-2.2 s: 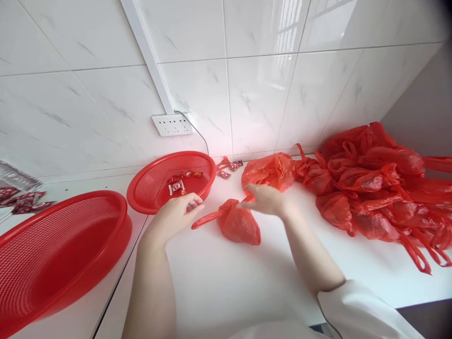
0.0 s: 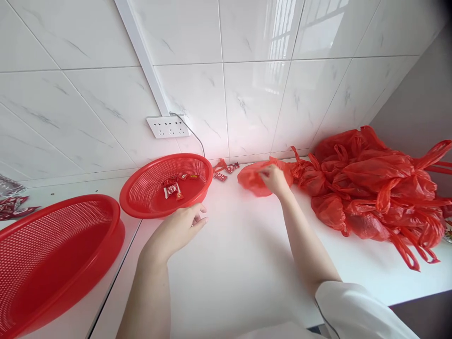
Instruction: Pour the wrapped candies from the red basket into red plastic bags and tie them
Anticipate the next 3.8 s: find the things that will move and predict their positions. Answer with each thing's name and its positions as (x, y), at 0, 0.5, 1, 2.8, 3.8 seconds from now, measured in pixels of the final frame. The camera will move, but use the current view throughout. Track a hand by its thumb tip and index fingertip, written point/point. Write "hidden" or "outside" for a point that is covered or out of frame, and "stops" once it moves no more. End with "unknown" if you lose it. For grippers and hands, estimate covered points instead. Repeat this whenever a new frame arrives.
red plastic bag: (258, 180) (232, 198) (237, 200) (207, 227) (228, 217)
bundle of empty red bags: (274, 173) (254, 201) (253, 231) (271, 180) (271, 180)
left hand: (208, 217)/(207, 215) (233, 215)/(205, 173) unknown
right hand: (260, 169)/(257, 170) (253, 199)/(245, 200) (271, 188)/(261, 187) (250, 208)/(241, 217) (253, 210)/(248, 218)

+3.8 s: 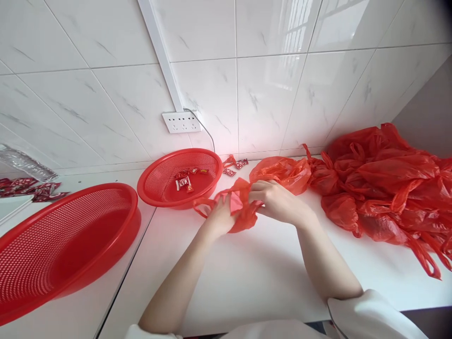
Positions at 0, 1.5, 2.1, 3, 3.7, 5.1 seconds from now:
small round red basket: (180, 178) (180, 178) (180, 178) (194, 169) (233, 167) (207, 162)
red plastic bag: (237, 207) (236, 223) (235, 222) (233, 220) (249, 223) (249, 223)
red and white candy packet: (183, 183) (183, 183) (183, 183) (194, 171) (231, 196) (237, 179)
red and yellow wrapped candies: (200, 170) (200, 170) (200, 170) (217, 159) (255, 186) hidden
right hand: (262, 202)/(256, 210) (265, 224)/(257, 223) unknown

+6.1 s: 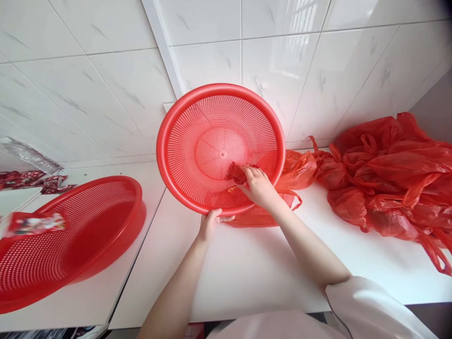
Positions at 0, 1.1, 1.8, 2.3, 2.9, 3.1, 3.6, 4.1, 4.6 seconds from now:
small round red basket: (221, 151) (202, 152) (203, 149) (214, 154) (222, 152) (216, 155) (202, 149) (225, 149) (189, 147)
red and yellow wrapped candies: (239, 174) (252, 165) (255, 207) stops
small red wrapped candy: (232, 187) (225, 183) (227, 183) (234, 188) (234, 195) (234, 197) (246, 188) hidden hidden
small dark red candy packet: hidden (235, 169) (237, 171) (243, 174) (245, 172) (244, 176) (234, 170) (245, 183) hidden
left hand: (222, 208)/(222, 200) (209, 203)/(210, 198) (215, 205)/(213, 196) (222, 206)/(220, 198) (225, 208)/(223, 200) (223, 207)/(221, 198) (217, 205)/(213, 195) (222, 208)/(220, 199) (202, 201)/(203, 193)
right hand: (241, 184)/(240, 170) (254, 165)/(246, 172) (247, 177)/(244, 178) (234, 199)/(231, 201) (233, 195)/(232, 182) (233, 201)/(227, 199) (243, 191)/(240, 192) (238, 193)/(235, 183) (254, 185)/(240, 171)

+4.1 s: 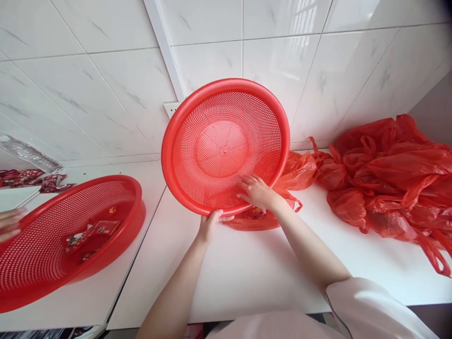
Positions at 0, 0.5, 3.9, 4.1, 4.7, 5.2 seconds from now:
small round red basket: (225, 149) (189, 146) (188, 170) stops
red plastic bag: (256, 219) (256, 219) (256, 219) (256, 219) (250, 206) (245, 235)
left hand: (221, 208)/(220, 199) (202, 201)/(203, 193) unknown
right hand: (238, 194)/(235, 184) (254, 185)/(240, 172) (135, 259)/(129, 232) (214, 210)/(209, 200) (298, 166)/(299, 158) (271, 204)/(264, 207)

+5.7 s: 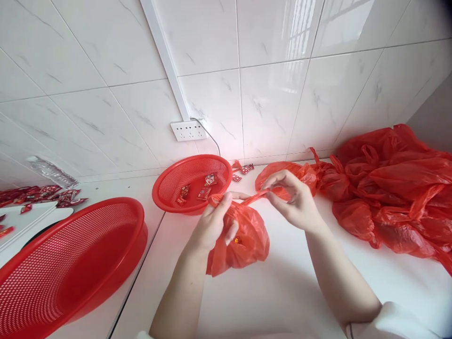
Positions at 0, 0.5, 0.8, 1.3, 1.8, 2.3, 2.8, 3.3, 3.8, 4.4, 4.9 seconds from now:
small round red basket: (192, 185) (192, 185) (192, 185) (192, 185) (192, 185) (192, 185) (192, 185) (192, 185) (194, 180) (193, 182) (207, 185)
red plastic bag: (242, 236) (235, 231) (245, 240) (247, 236) (238, 240) (250, 215) (261, 236) (266, 236) (359, 201) (356, 218) (356, 218)
left hand: (232, 194)/(248, 199) (224, 188)/(240, 186) (239, 205)/(252, 203) (227, 197)/(241, 192) (225, 194)/(238, 193) (205, 197)/(213, 195) (225, 209)/(226, 208) (223, 205)/(224, 199) (220, 203)/(220, 196) (216, 199)/(218, 191) (205, 218)/(212, 210)
right hand: (268, 194)/(267, 190) (267, 230)/(262, 237) (255, 222)/(247, 197) (245, 211)/(236, 190) (261, 186)/(255, 182) (311, 158)/(297, 164) (258, 209)/(265, 204) (267, 229)/(257, 229) (360, 200)/(339, 187) (313, 187)/(310, 183) (280, 199)/(282, 198)

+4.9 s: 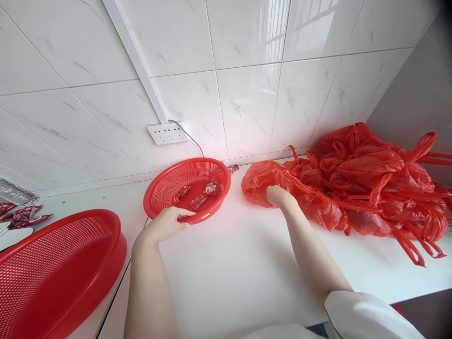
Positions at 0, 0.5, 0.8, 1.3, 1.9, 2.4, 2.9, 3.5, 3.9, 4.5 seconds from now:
small round red basket: (187, 190) (196, 187) stops
red plastic bag: (267, 186) (263, 194) (260, 183) (259, 199) (248, 190) (233, 203) (237, 199) (238, 209) (237, 219) (228, 220)
bundle of empty red bags: (270, 178) (265, 184) (275, 180) (286, 206) (274, 214) stops
left hand: (188, 225)/(196, 215) (196, 218)/(196, 206) (215, 206)/(215, 190) (250, 220)/(247, 198) (237, 204)/(243, 194) (198, 187)/(204, 196) (225, 199)/(224, 214) (208, 198)/(216, 211) (198, 190)/(201, 199) (159, 200)/(157, 211)
right hand: (263, 197)/(266, 196) (264, 196)/(263, 196) (265, 184)/(264, 186) (264, 183)/(260, 182) (264, 169)/(261, 173) (257, 175)/(259, 180) (228, 212)/(228, 203) (255, 188)/(257, 192) (258, 227)/(261, 225) (268, 172)/(266, 184)

